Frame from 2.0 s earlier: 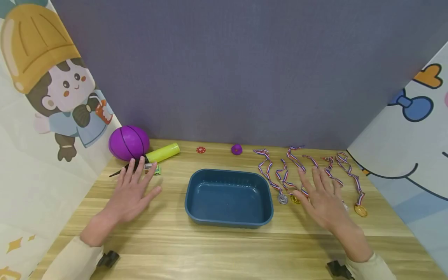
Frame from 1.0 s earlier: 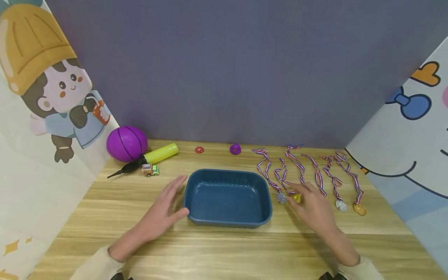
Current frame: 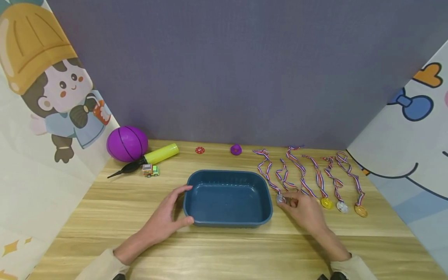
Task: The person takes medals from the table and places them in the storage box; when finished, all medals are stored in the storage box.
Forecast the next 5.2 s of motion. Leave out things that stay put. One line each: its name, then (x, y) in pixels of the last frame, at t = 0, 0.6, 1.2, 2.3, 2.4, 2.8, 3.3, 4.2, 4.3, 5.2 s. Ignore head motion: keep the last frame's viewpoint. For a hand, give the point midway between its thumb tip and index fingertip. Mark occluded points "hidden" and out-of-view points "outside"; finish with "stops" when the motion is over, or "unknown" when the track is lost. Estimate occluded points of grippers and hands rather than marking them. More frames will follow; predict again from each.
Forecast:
silver medal with striped ribbon: (281, 199) (281, 187) (284, 170) (301, 146) (303, 146) (312, 141) (294, 148) (228, 181) (225, 183) (203, 206)
right hand: (283, 201) (285, 189) (287, 173) (304, 148) (305, 147) (315, 143) (298, 151) (228, 184) (225, 186) (202, 209)

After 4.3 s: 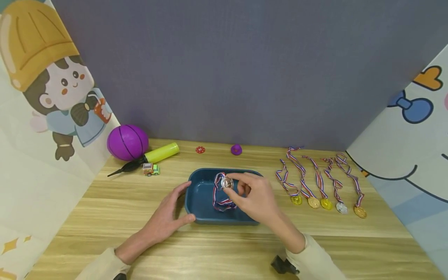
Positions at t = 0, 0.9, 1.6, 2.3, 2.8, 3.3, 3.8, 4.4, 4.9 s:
silver medal with striped ribbon: (227, 183) (204, 206) (208, 203) stops
right hand: (226, 186) (203, 208) (205, 204) (215, 197) (243, 189) (264, 188) (283, 191) (300, 195) (300, 200)

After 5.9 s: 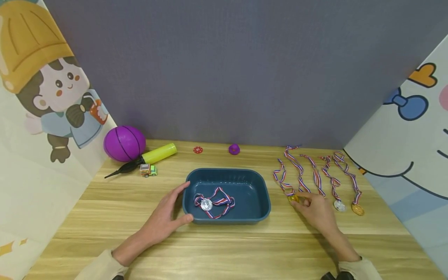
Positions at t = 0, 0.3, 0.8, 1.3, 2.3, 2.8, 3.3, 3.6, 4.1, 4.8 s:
gold medal with striped ribbon: (293, 199) (293, 198) (296, 191) (299, 182) (299, 158) (298, 154) (267, 167) (250, 178) (233, 195) (224, 198)
right hand: (297, 200) (296, 199) (299, 194) (302, 184) (302, 160) (301, 155) (270, 168) (251, 180) (233, 197) (223, 200)

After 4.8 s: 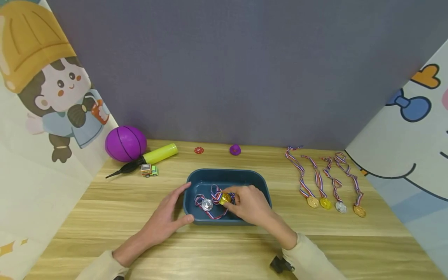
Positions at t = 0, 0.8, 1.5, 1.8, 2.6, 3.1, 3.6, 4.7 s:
right hand: (224, 200) (223, 204) (227, 199) (234, 194) (265, 195) (283, 198) (304, 198) (315, 204)

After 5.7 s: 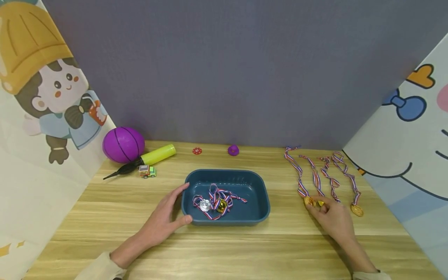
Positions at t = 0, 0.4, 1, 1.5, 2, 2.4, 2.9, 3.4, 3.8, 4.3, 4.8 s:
bronze medal with striped ribbon: (309, 201) (309, 200) (312, 195) (314, 194) (316, 193) (309, 191) (293, 188) (283, 191) (282, 192) (283, 184) (284, 172)
right hand: (312, 204) (312, 202) (315, 199) (318, 198) (320, 196) (310, 194) (296, 190) (285, 193) (285, 195) (286, 187) (287, 174)

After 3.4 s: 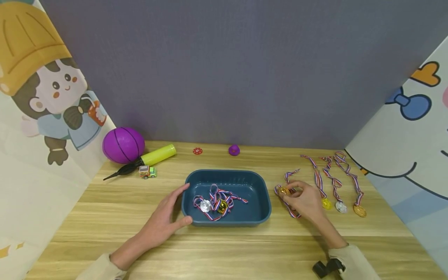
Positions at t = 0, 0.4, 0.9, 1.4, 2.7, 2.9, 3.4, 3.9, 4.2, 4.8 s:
bronze medal with striped ribbon: (284, 191) (283, 192) (285, 184) (285, 172) (243, 198) (242, 200) (239, 204) (239, 213) stops
right hand: (287, 193) (287, 195) (287, 187) (288, 175) (243, 201) (244, 203) (240, 207) (242, 204) (245, 200) (266, 197)

